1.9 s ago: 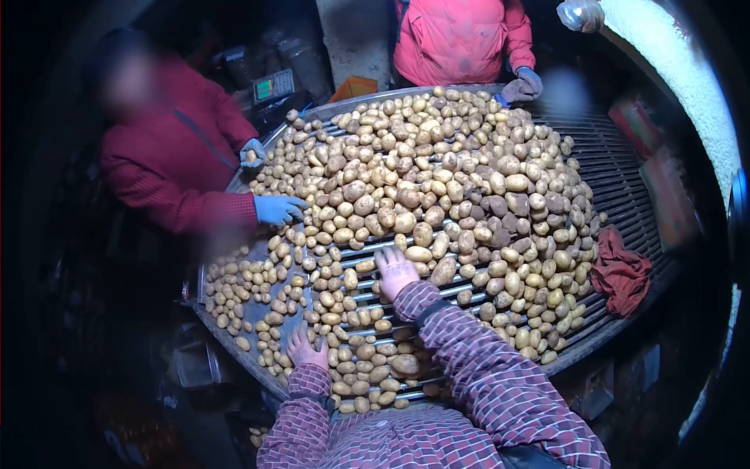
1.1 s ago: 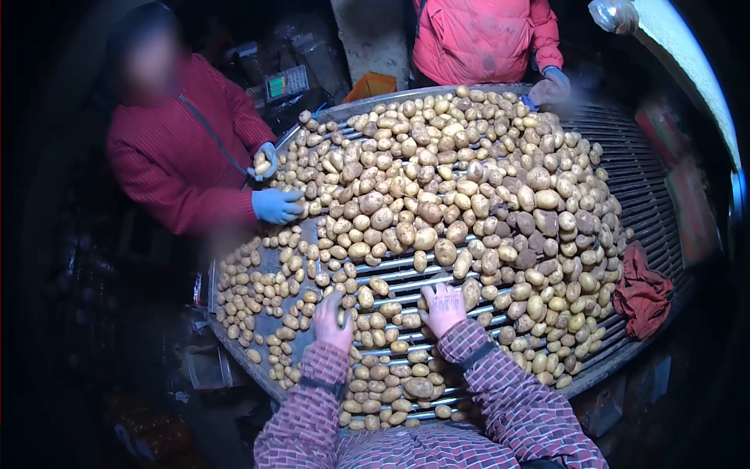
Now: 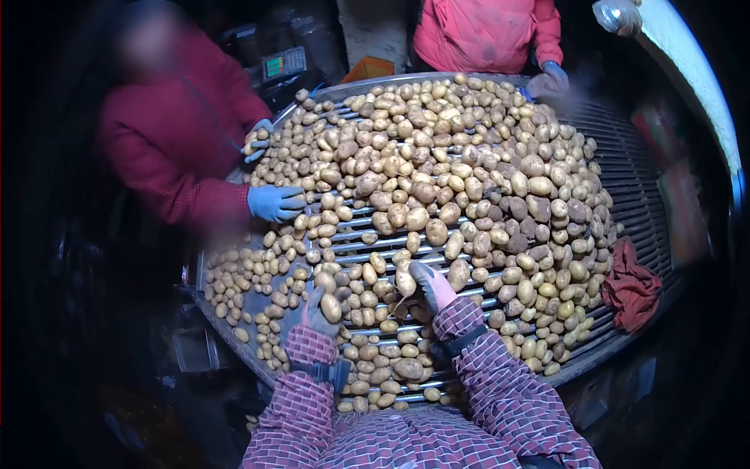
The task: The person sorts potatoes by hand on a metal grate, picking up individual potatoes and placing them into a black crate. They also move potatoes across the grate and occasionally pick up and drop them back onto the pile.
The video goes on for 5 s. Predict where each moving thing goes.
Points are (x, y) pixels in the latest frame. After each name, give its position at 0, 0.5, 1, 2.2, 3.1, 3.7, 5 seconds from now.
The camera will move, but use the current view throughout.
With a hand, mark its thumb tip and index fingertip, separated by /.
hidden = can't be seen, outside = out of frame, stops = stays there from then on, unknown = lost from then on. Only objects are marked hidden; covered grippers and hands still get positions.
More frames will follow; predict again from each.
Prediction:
oblong yellow potato: (405, 279) (329, 363) (261, 444) hidden hidden hidden hidden
pair of yellow potatoes: (329, 298) (309, 379) (265, 455) hidden hidden hidden hidden
handful of potatoes: hidden hidden hidden (344, 372) (354, 414) (290, 411) hidden
left hand: (318, 289)/(333, 276) (310, 375)/(309, 356) (255, 455)/(253, 447) (347, 380)/(339, 358) (354, 405)/(365, 382) (261, 403)/(279, 392) (385, 383)/(387, 373)
right hand: (413, 262)/(400, 268) (339, 372)/(329, 350) (360, 384)/(353, 376) (401, 379)/(407, 357) (438, 345)/(442, 326) (441, 332)/(446, 318) (415, 355)/(419, 334)

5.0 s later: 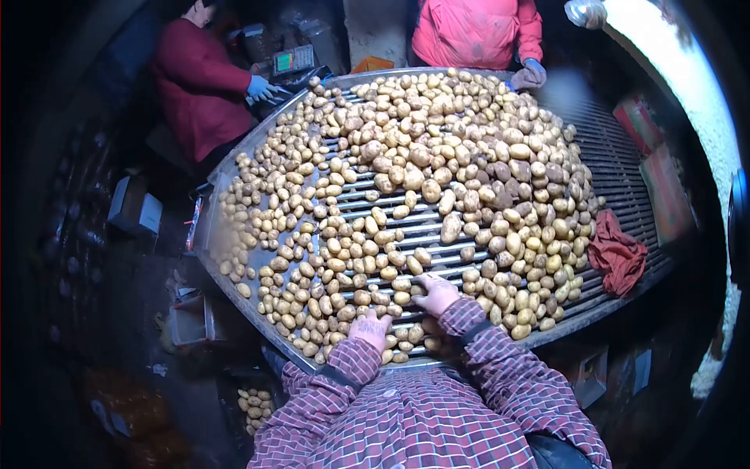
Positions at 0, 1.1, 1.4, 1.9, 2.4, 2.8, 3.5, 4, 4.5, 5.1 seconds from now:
large round potato: (430, 190) (444, 173) (413, 208) (297, 310) (230, 433) hidden hidden hidden hidden hidden
oval tan potato: hidden (365, 301) (339, 303) (293, 359) (249, 440) hidden hidden hidden hidden hidden
long pale potato: hidden hidden hidden hidden hidden hidden (446, 203) (446, 203) (446, 203) (430, 197)
left hand: (385, 331)/(386, 321) (373, 314)/(375, 295) (354, 308)/(346, 294) (270, 354)/(288, 332) (228, 439)/(224, 417) (253, 387)/(251, 383) (354, 313)/(336, 283) (350, 314)/(334, 284) (359, 303)/(352, 290) (343, 300)/(367, 291)
right hand: (414, 299)/(417, 280) (430, 195)/(434, 179) (411, 221)/(414, 199) (306, 312)/(295, 292) (250, 422)/(226, 402) (398, 305)/(396, 291) (421, 305)/(422, 291) (413, 273)/(407, 254) (404, 243)/(403, 239) (424, 211)/(427, 194)

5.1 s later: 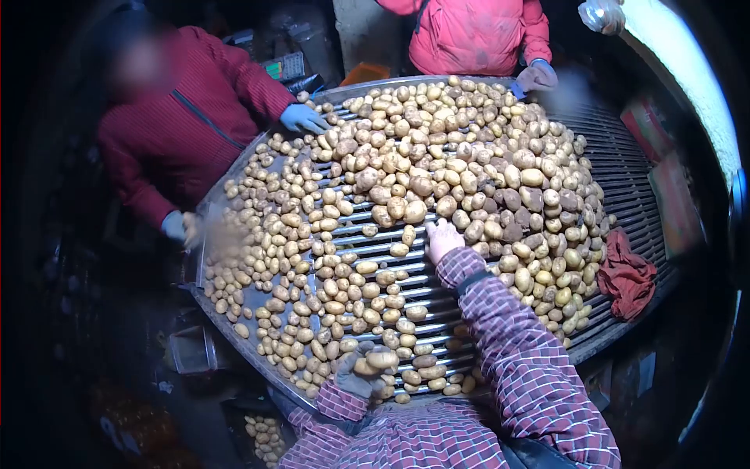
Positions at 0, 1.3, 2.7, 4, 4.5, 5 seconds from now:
handful of yellow potatoes: (376, 361) (342, 318) hidden hidden hidden hidden
long pale potato: (434, 231) (351, 322) hidden hidden hidden hidden
left hand: (343, 355)/(368, 344) (341, 313)/(331, 299) (199, 348)/(203, 339) (316, 381)/(308, 368) (352, 377)/(341, 360) (355, 377)/(355, 360)
right hand: (427, 247)/(430, 228) (338, 310)/(332, 288) (400, 352)/(403, 329) (407, 348)/(418, 340) (465, 346)/(460, 348) (414, 383)/(401, 370)

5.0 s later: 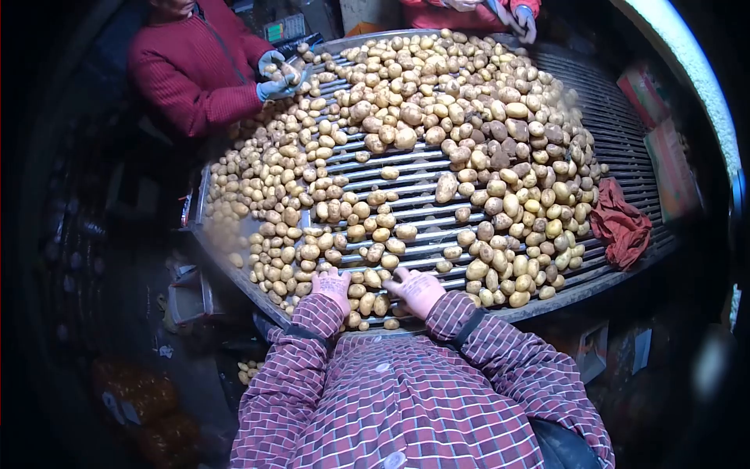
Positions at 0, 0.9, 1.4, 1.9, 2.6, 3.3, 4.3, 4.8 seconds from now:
long brown potato: (396, 279) (308, 305) (306, 299) (209, 322) hidden hidden hidden hidden
oblong tan potato: hidden (403, 291) (297, 298) (211, 305) hidden hidden hidden hidden
left hand: (343, 299)/(344, 281) (289, 297)/(313, 284) (288, 288)/(306, 274) (197, 316)/(201, 305) (344, 265)/(327, 236) (294, 295)/(271, 282) stops
right hand: (403, 301)/(389, 287) (403, 288)/(401, 266) (310, 316)/(281, 283) (264, 329)/(233, 294) (401, 281)/(404, 250) (342, 228)/(349, 193) (345, 299)/(323, 277) (385, 293)/(386, 266)

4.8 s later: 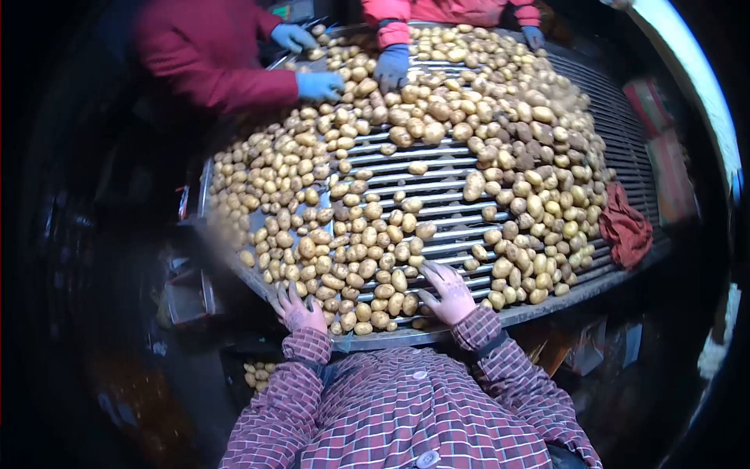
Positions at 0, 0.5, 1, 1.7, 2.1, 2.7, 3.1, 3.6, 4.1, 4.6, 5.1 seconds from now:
small yellow potato: hidden hidden hidden hidden hidden (321, 159) (174, 266) hidden hidden hidden hidden
left hand: (312, 302)/(291, 283) (309, 300)/(294, 275) (347, 261)/(336, 231) (334, 237)/(324, 208) (292, 230)/(282, 207) (334, 176)/(321, 160) (182, 258)/(170, 261) (338, 287)/(337, 250) (289, 261)/(284, 241) (318, 259)/(318, 236) (330, 300)/(332, 281)
right hand: (421, 294)/(423, 267) (434, 305)/(445, 288) (437, 301)/(455, 281) (414, 236)/(434, 210) (350, 253)/(358, 218) (450, 315)/(453, 305) (448, 317)/(451, 307) (407, 315)/(408, 274) (441, 298)/(448, 277) (424, 325)/(440, 302) (379, 323)/(382, 303)

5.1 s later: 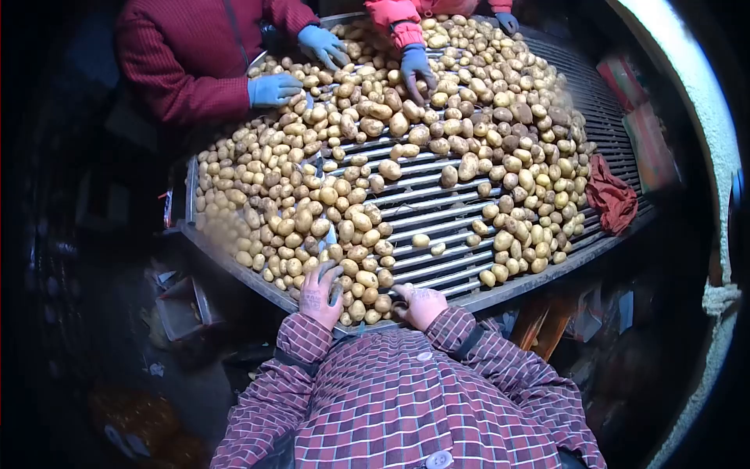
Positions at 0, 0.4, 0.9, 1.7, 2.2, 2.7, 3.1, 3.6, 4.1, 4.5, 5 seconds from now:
tiny potatoes: (398, 307) (398, 310) (548, 314) hidden hidden hidden hidden hidden hidden hidden hidden
round brown potato: (449, 176) (449, 176) (449, 176) (449, 176) (449, 176) (449, 176) (437, 160) (377, 209) (377, 209) hidden hidden
left hand: (340, 289)/(340, 270) (342, 286)/(342, 275) (384, 271)/(389, 260) (322, 240)/(320, 208) (307, 246)/(306, 227) (385, 216)/(380, 196) (427, 203)/(433, 190) (278, 244)/(269, 239) (261, 235)/(253, 223) (394, 222)/(400, 212) (389, 173)/(385, 164)
right hand: (392, 307)/(392, 287) (394, 314)/(402, 305) (560, 311)/(554, 304) (488, 281)/(495, 265) (466, 287)/(470, 274) (465, 286)/(467, 276) (465, 287)/(467, 276) (462, 286)/(464, 278) stops

